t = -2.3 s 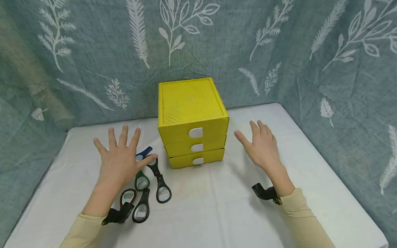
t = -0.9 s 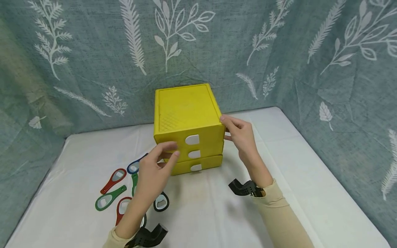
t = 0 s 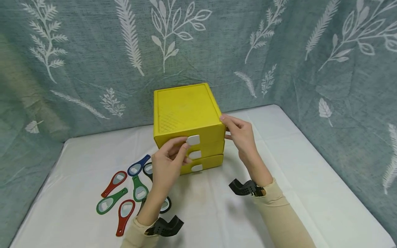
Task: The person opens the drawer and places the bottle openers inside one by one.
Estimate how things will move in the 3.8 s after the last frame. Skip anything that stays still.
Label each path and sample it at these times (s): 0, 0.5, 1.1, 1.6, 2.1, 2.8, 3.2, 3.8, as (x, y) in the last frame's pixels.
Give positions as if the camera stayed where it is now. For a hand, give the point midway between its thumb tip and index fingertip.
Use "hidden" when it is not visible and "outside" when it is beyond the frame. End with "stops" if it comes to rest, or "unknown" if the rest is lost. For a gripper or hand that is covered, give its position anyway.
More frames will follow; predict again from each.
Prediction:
yellow top drawer with white handle: (190, 137) (191, 137) (191, 137) (191, 140) (192, 143) (193, 150) stops
left hand: (181, 142) (182, 142) (183, 143) (183, 144) (184, 151) (184, 166) (184, 168) (135, 181)

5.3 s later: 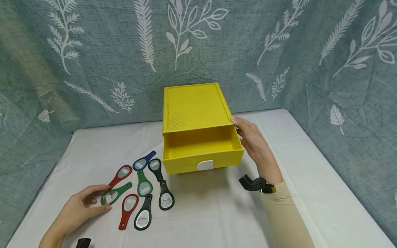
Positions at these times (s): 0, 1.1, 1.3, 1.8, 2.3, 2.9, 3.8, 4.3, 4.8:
green bottle opener: (115, 194) (115, 193) (113, 194) (110, 194) (110, 191) (98, 174) (155, 142) (174, 135) (184, 136)
left hand: (107, 192) (106, 194) (106, 193) (106, 192) (104, 189) (91, 175) (143, 144) (163, 136) (172, 136)

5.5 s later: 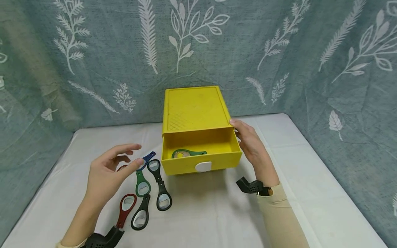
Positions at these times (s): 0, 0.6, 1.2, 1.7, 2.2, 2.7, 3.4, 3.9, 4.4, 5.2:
left hand: (134, 153) (94, 176) (93, 178) (98, 178) (99, 177) (100, 178) (104, 183) (105, 183) (106, 182) (103, 180)

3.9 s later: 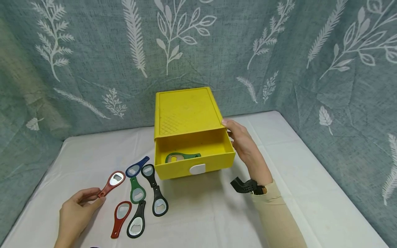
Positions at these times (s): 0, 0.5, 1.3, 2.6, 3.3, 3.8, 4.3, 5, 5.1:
red bottle opener: (113, 183) (113, 183) (109, 184) (107, 183) (100, 168) (104, 156) (134, 140) (177, 139) (180, 139)
left hand: (98, 190) (98, 190) (95, 188) (92, 186) (83, 176) (82, 166) (110, 150) (155, 142) (158, 141)

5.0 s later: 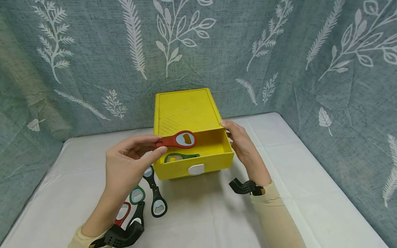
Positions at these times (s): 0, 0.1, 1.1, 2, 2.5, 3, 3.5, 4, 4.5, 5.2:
red bottle opener: (176, 141) (179, 140) (185, 157) stops
red bottle opener: (122, 216) (122, 216) (122, 216) (122, 216) (122, 216) (119, 219) (119, 219) (114, 210) (121, 204) (118, 200)
left hand: (154, 143) (157, 142) (123, 152) (108, 192) (116, 200) (115, 203) (117, 204) (109, 198) (116, 199) (104, 201)

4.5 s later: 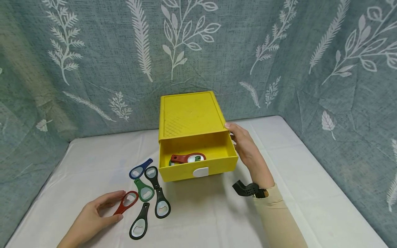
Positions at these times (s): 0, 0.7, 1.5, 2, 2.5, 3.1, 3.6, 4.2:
red bottle opener: (127, 203) (123, 199) (123, 199) (124, 197) (122, 196) (118, 194) (111, 186) (103, 179)
left hand: (120, 199) (108, 201) (108, 202) (110, 201) (108, 200) (104, 196) (96, 189) (84, 183)

